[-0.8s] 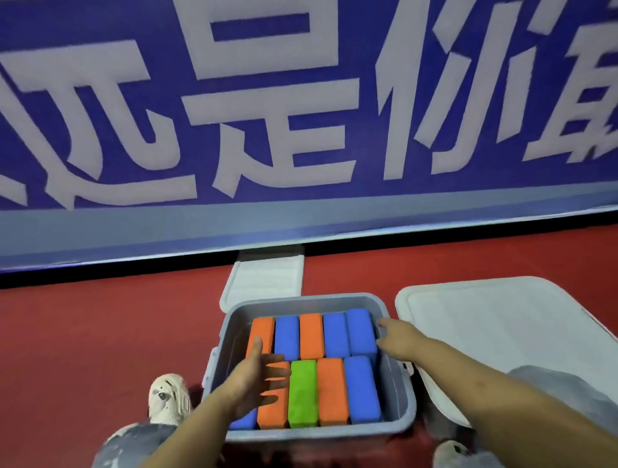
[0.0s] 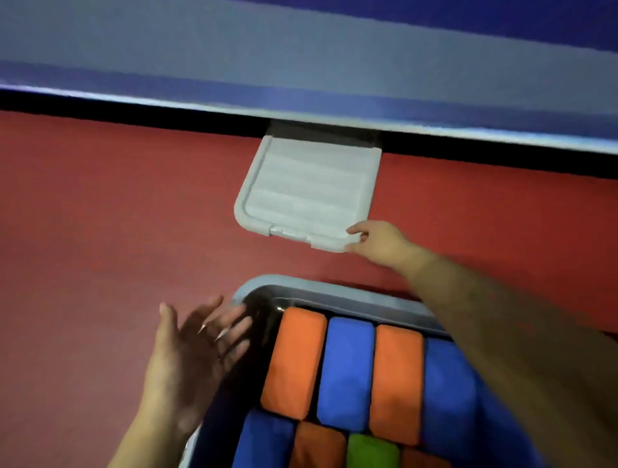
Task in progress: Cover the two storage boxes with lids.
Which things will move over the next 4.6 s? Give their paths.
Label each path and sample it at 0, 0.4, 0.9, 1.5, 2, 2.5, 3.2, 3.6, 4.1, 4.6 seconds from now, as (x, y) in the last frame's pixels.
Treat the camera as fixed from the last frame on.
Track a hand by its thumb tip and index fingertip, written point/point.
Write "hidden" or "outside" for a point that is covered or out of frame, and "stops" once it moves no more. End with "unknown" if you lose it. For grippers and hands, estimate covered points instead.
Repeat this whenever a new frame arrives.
white plastic box lid: (312, 183) (311, 178) (316, 184) (278, 161) outside outside outside (378, 467) (375, 456) outside
left hand: (175, 292)/(234, 291) (175, 268)/(229, 266) (183, 265)/(232, 267) (186, 285)/(222, 282) outside outside outside/(178, 425) outside/(171, 424) (215, 425)/(192, 406) (212, 419)/(174, 391)
right hand: (345, 251)/(348, 234) (325, 261)/(328, 235) (332, 257)/(324, 242) (289, 209)/(289, 193) outside outside outside outside outside outside

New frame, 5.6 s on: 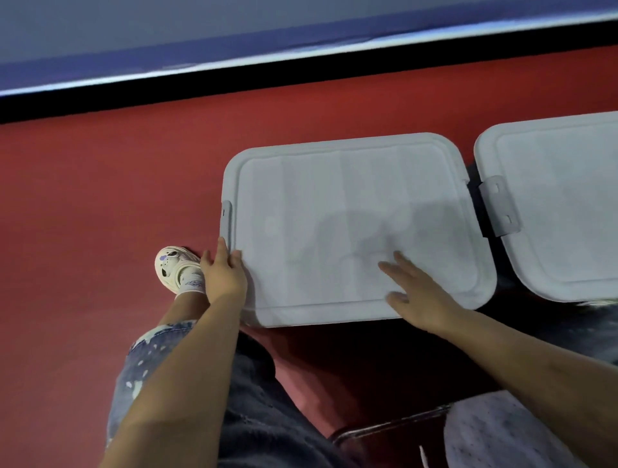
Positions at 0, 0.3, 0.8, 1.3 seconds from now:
left hand: (233, 249)/(220, 237) (297, 264)/(290, 235) (336, 279)/(320, 242) (332, 282)/(318, 243)
right hand: (387, 292)/(380, 260) (472, 256)/(487, 244) (461, 229)/(467, 238) (467, 241)/(487, 222)

